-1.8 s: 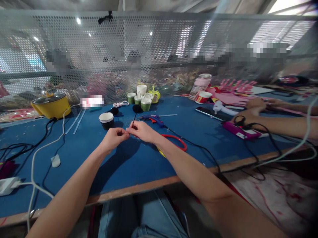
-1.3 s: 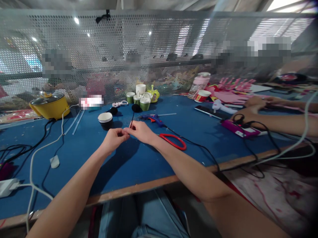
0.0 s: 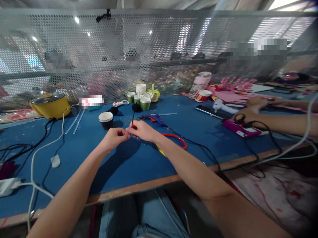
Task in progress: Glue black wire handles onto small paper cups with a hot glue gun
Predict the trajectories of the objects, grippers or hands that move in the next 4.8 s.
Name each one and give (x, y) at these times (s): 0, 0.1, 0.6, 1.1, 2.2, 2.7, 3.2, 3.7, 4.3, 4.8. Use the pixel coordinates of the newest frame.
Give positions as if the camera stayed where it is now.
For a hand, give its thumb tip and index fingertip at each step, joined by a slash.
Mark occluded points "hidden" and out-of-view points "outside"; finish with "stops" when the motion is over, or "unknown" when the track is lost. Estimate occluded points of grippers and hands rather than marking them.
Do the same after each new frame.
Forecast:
thin black wire: (132, 121) (133, 121) (132, 120) (131, 121) (132, 121) (131, 120) (132, 120) (119, 109) (115, 116) (111, 116)
left hand: (132, 136)/(127, 138) (132, 135)/(128, 138) (133, 136)/(127, 139) (131, 136)/(127, 139) (130, 135)/(128, 138) (132, 135)/(126, 138) (131, 135)/(127, 139) (128, 126)/(125, 127) (128, 126)/(125, 128) (124, 123)/(122, 128)
right hand: (125, 129)/(130, 132) (125, 129)/(131, 132) (125, 130)/(129, 132) (124, 130)/(130, 133) (126, 129)/(131, 132) (124, 129)/(129, 132) (126, 130)/(131, 132) (125, 123)/(127, 129) (124, 125)/(129, 128) (128, 120)/(129, 125)

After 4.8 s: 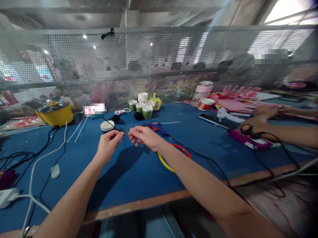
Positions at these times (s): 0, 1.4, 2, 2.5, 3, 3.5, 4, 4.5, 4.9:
blue hot glue gun: (156, 126) (156, 126) (156, 126) (154, 125) (154, 118) (146, 128) stops
left hand: (125, 132)/(123, 138) (126, 132)/(126, 135) (125, 133)/(125, 134) (124, 132)/(123, 133) (124, 132)/(123, 133) (121, 130)/(120, 131) stops
right hand: (129, 129)/(130, 135) (127, 135)/(130, 138) (126, 137)/(129, 139) (153, 123)/(153, 124) (155, 125)/(156, 122) (142, 135)/(145, 140) stops

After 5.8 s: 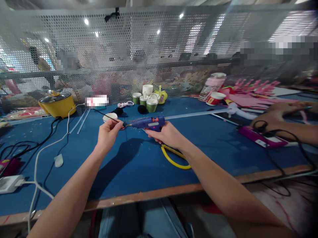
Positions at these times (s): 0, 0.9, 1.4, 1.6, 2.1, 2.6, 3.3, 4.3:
thin black wire: (109, 118) (110, 118) (114, 119) (115, 120) (130, 129) (130, 132) (137, 136) (151, 119)
blue hot glue gun: (150, 124) (163, 111) (160, 117) (158, 117) (165, 121) stops
left hand: (124, 122)/(122, 124) (124, 123)/(123, 124) (128, 126)/(127, 128) (129, 126)/(128, 129) (141, 141)/(139, 142) (137, 139)/(134, 142) (143, 154)/(141, 155) (135, 131)/(128, 129)
right hand: (145, 131)/(150, 136) (157, 114)/(161, 120) (157, 117)/(161, 123) (157, 119)/(161, 119) (133, 136)/(129, 130) (139, 134)/(130, 130) (139, 146)/(134, 144) (136, 124)/(140, 124)

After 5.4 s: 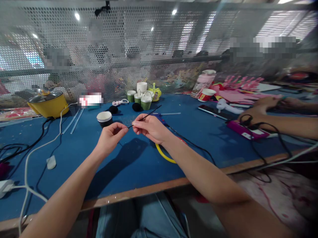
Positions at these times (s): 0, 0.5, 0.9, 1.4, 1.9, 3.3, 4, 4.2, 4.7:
thin black wire: (143, 118) (149, 116) (143, 118) (147, 117) (143, 119) (142, 119) (145, 119) (146, 119) (143, 120)
right hand: (132, 123)/(136, 122) (132, 122)/(136, 123) (133, 123)/(136, 122) (133, 124)/(136, 124) (133, 124)/(137, 123) (132, 123)/(136, 124) (132, 129)/(137, 127) (132, 126)/(135, 126) (132, 123)/(136, 123)

